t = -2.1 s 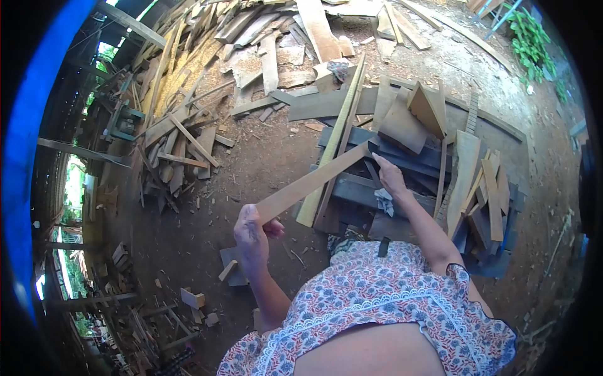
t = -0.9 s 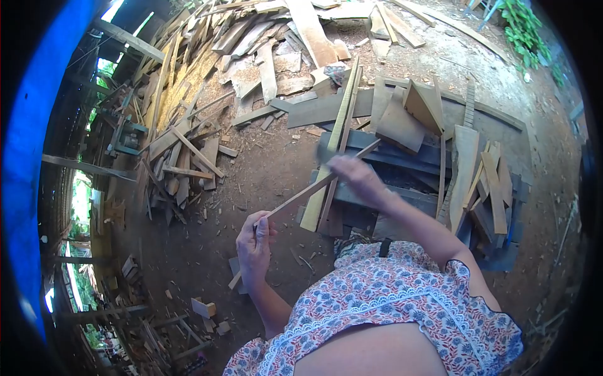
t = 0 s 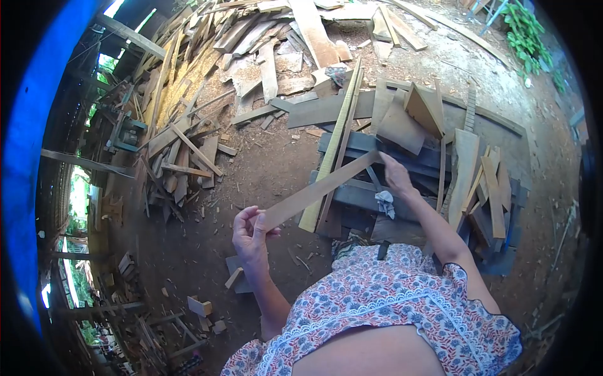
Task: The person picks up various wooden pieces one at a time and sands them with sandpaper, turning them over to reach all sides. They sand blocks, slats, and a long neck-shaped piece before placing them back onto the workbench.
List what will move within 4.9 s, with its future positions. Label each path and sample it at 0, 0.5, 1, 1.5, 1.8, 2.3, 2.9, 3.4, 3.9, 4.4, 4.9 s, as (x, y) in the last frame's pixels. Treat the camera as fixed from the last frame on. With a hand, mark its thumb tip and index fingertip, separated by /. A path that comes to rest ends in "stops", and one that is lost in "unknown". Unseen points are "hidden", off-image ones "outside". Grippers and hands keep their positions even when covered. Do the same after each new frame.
flat brown wooden slat: (320, 189) (328, 186) (373, 168) (534, 192) (534, 232) hidden hidden hidden hidden hidden hidden
dark sandpaper sheet: (381, 148) (389, 150) (411, 171) (525, 180) (529, 228) hidden hidden (526, 144) (407, 128) (284, 161) (241, 210)
narrow reddish wooden stick: (342, 150) (342, 150) (342, 150) (342, 150) (342, 150) (342, 150) (342, 150) (329, 157) (239, 212) (208, 245) (216, 240)
left hand: (259, 213)/(256, 207) (266, 219)/(268, 210) (272, 202)/(285, 195) (413, 235)/(418, 228) (338, 211)/(344, 211) (317, 225)/(312, 223) (327, 215)/(320, 209) (308, 218)/(306, 213) (174, 254)/(195, 245) (136, 270)/(160, 265) (148, 264)/(173, 262)
right hand: (386, 165)/(379, 153) (397, 167)/(391, 156) (425, 191)/(417, 181) (532, 201)/(528, 194) (530, 238)/(530, 239) (496, 213)/(498, 208) (524, 231)/(524, 233) (532, 175)/(536, 157) (423, 154)/(422, 135) (309, 183)/(301, 165) (268, 226)/(247, 217)

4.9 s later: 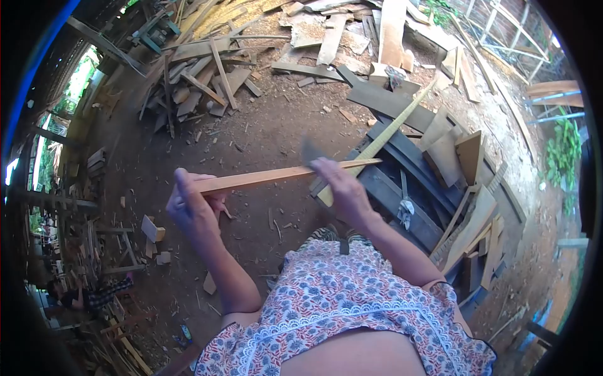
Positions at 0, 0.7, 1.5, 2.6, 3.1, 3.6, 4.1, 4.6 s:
dark sandpaper sheet: (312, 153) (318, 156) (360, 158) (377, 162) (411, 224) (471, 302) (448, 325) (448, 270)
narrow reddish wooden stick: (278, 174) (295, 167) (298, 170) (362, 157) (383, 104) (512, 209) (448, 231) (438, 223)
left hand: (175, 169)/(211, 180) (192, 179)/(206, 177) (170, 191)/(206, 186) (181, 172)/(236, 188) (408, 152)/(409, 152) (498, 218)/(493, 218) (458, 224)/(456, 215) (339, 183)/(321, 169)
right hand: (332, 184)/(318, 164) (335, 177)/(323, 161) (365, 178)/(361, 164) (382, 179)/(377, 168) (409, 239)/(414, 229) (459, 316)/(464, 312) (437, 338)/(442, 335) (447, 286)/(453, 280)

